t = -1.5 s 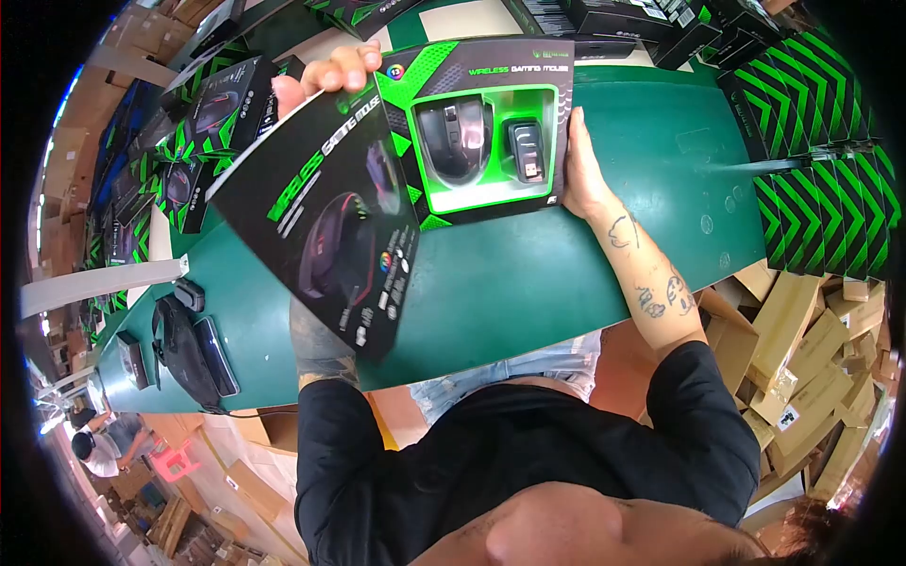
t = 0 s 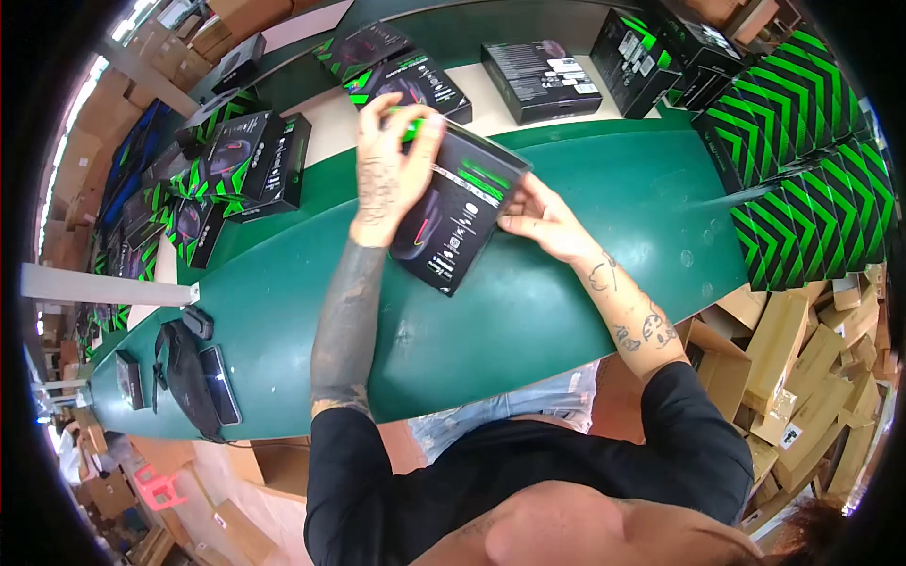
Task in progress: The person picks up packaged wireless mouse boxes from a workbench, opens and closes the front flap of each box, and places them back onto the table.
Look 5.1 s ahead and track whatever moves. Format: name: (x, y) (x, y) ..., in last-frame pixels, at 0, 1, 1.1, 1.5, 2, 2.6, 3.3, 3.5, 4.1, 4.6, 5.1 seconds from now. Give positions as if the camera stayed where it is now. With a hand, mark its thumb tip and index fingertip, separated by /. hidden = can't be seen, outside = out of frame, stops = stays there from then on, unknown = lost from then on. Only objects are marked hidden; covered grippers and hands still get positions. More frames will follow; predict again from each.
black and green mouse box: (450, 205) (513, 190) (511, 188) (467, 105) (392, 41) (392, 41) (392, 41) (392, 41) (392, 41) (392, 41) hidden
black and green mouse box: (541, 79) (541, 79) (541, 79) (541, 79) (555, 95) (532, 186) (507, 296) (480, 264) (541, 108) (583, 113) (265, 64)
left hand: (438, 123)/(427, 107) (319, 128)/(380, 170) (319, 126)/(380, 165) (514, 213)/(515, 168) (511, 137)/(475, 96) (475, 125)/(466, 96) (489, 236)/(505, 186) (457, 198)/(455, 168) (350, 180)/(360, 110) (500, 252)/(485, 106) (278, 98)/(303, 83)
right hand: (502, 222)/(497, 169) (544, 193)/(559, 137) (541, 193)/(556, 137) (484, 113)/(466, 115) (546, 105)/(566, 102) (562, 142)/(547, 111) (519, 188)/(483, 182) (599, 136)/(525, 141) (590, 194)/(593, 106) (609, 160)/(596, 124) (540, 154)/(546, 130)

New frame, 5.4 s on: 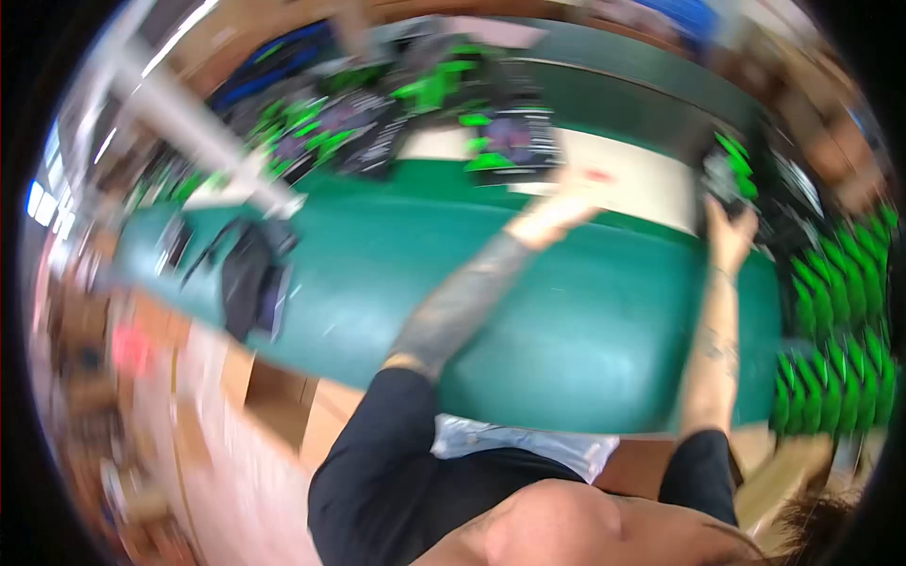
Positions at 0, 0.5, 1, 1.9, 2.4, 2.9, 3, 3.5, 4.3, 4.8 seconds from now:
black and green mouse box: (729, 175) (596, 206) (617, 245) (568, 242) (467, 79) (535, 86) stops
black and green mouse box: (802, 200) (802, 200) (802, 200) (802, 200) (758, 155) (653, 154) (589, 193) (569, 217) (433, 79) (417, 99)
black and green mouse box: hidden hidden hidden hidden (746, 187) (746, 187) (746, 187) (746, 187) (745, 176) (638, 166)
left hand: (609, 189)/(607, 185) (569, 167)/(536, 117) (612, 206)/(605, 181) (478, 141)/(511, 176) (408, 95)/(385, 97) (553, 147)/(522, 100) (566, 154)/(538, 101) (444, 114)/(469, 175) (390, 93)/(353, 96) (539, 143)/(514, 109)
right hand: (713, 197)/(741, 195) (589, 279)/(599, 238) (644, 262)/(654, 239) (617, 261)/(621, 225) (726, 190)/(770, 179) (710, 221)/(718, 207) (640, 256)/(655, 238) (619, 261)/(618, 243) (716, 188)/(759, 180) (662, 212)/(696, 192)

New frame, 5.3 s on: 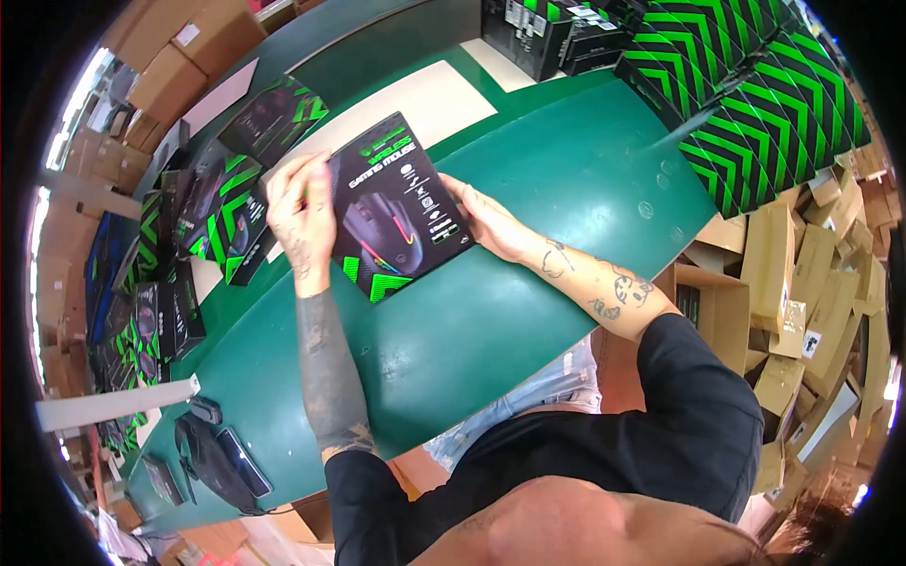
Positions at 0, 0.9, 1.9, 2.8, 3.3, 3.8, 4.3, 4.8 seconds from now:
black and green mouse box: (394, 209) (296, 150) (162, 254) (162, 254) (162, 254) hidden hidden hidden
black and green mouse box: (524, 34) (524, 34) (373, 186) (388, 213) (404, 218) (178, 169) (163, 256) (163, 256)
black and green mouse box: (592, 28) (592, 28) (592, 28) (592, 28) (592, 28) (592, 28) (495, 32) (379, 203)
left hand: (325, 167)/(324, 157) (231, 176)/(227, 173) (303, 166)/(277, 155) (218, 205)/(261, 237) (305, 159)/(320, 160) (174, 229)/(176, 211) (284, 167)/(278, 161) (323, 165)/(318, 151)
right hand: (461, 188)/(434, 176) (498, 127)/(470, 121) (424, 258)/(400, 227) (448, 202)/(438, 159) (457, 181)/(438, 174) (480, 143)/(470, 136) (510, 71)/(522, 34) (458, 175)/(422, 189)

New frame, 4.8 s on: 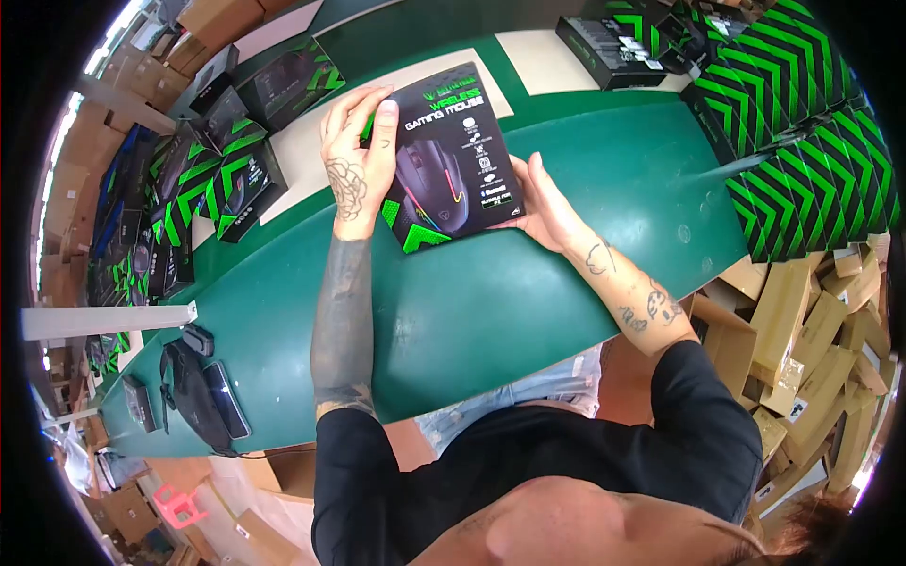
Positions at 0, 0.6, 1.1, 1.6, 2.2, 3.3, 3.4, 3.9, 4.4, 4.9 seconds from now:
black and green mouse box: (446, 158) (477, 157) (280, 73) (269, 111) stops
black and green mouse box: (610, 51) (610, 51) (599, 46) (588, 46) (580, 27) (471, 159) (473, 158) (465, 185) (353, 56) (353, 56)
left hand: (393, 106)/(389, 91) (423, 112)/(382, 74) (298, 93)/(254, 108) (384, 93)/(366, 81) (380, 99)/(372, 85) (268, 142)/(345, 161) (268, 143)/(351, 161) (430, 138)/(421, 130) (407, 134)/(383, 130) (428, 138)/(417, 134)
right hand: (529, 153)/(484, 158) (549, 144)/(506, 148) (589, 71)/(638, 51) (568, 69)/(623, 53) (570, 43)/(614, 38) (520, 179)/(509, 145) (524, 179)/(511, 145) (537, 146)/(504, 152) (516, 171)/(508, 163) (508, 191)/(507, 181)

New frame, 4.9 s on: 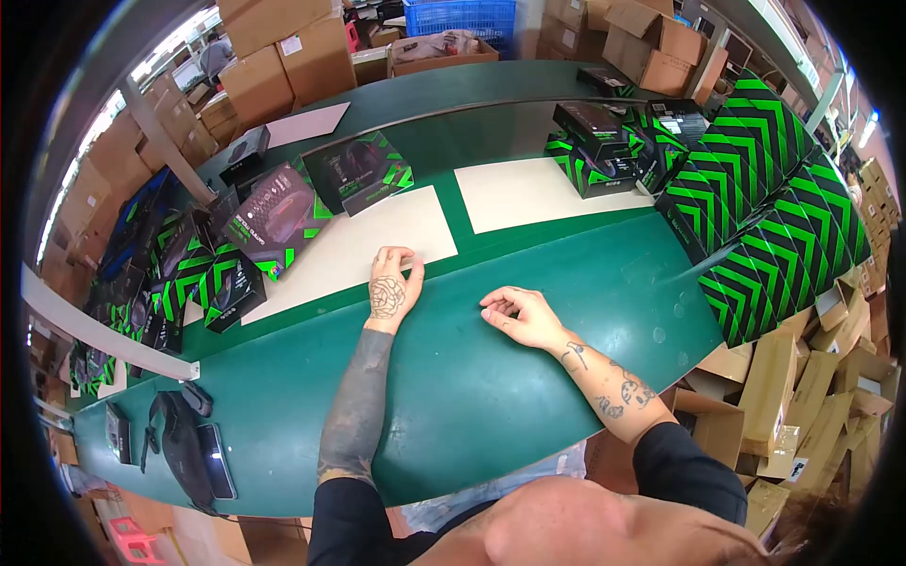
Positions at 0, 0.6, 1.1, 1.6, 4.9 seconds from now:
left hand: (419, 261)/(410, 256) (433, 272)/(427, 272) (438, 272)/(431, 272) (442, 271)/(436, 272) (468, 264)/(460, 266)

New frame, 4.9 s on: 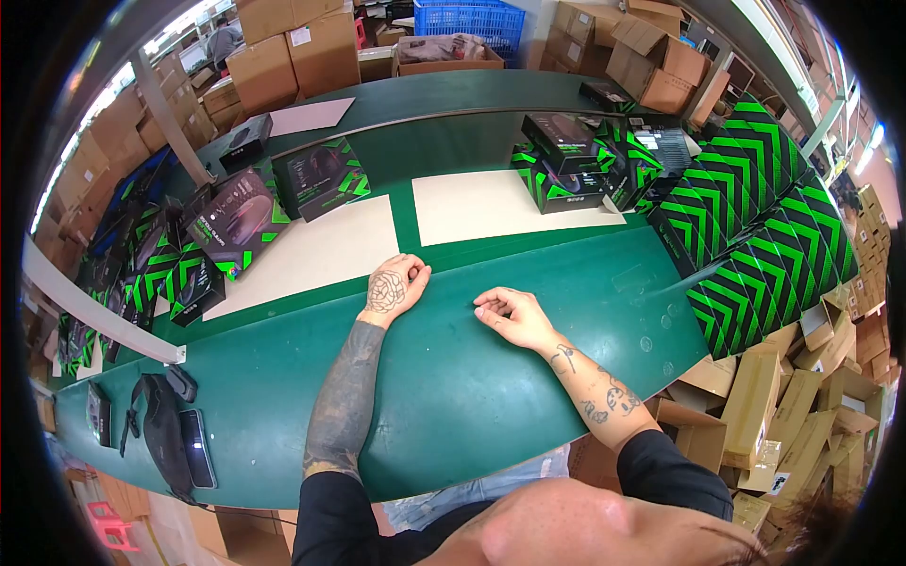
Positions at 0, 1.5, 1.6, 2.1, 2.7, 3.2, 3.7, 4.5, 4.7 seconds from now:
black and green mouse box: (561, 141) (526, 187) (462, 237) (473, 271) (516, 252) (513, 277) (521, 275) (505, 257) (500, 257)
left hand: (426, 270)/(418, 271) (427, 241)/(412, 222) (419, 224)/(396, 201) (436, 227)/(432, 213) (463, 262)/(464, 222) (502, 253)/(494, 211) (501, 249)/(498, 222) (382, 205)/(403, 245) (386, 204)/(402, 244)

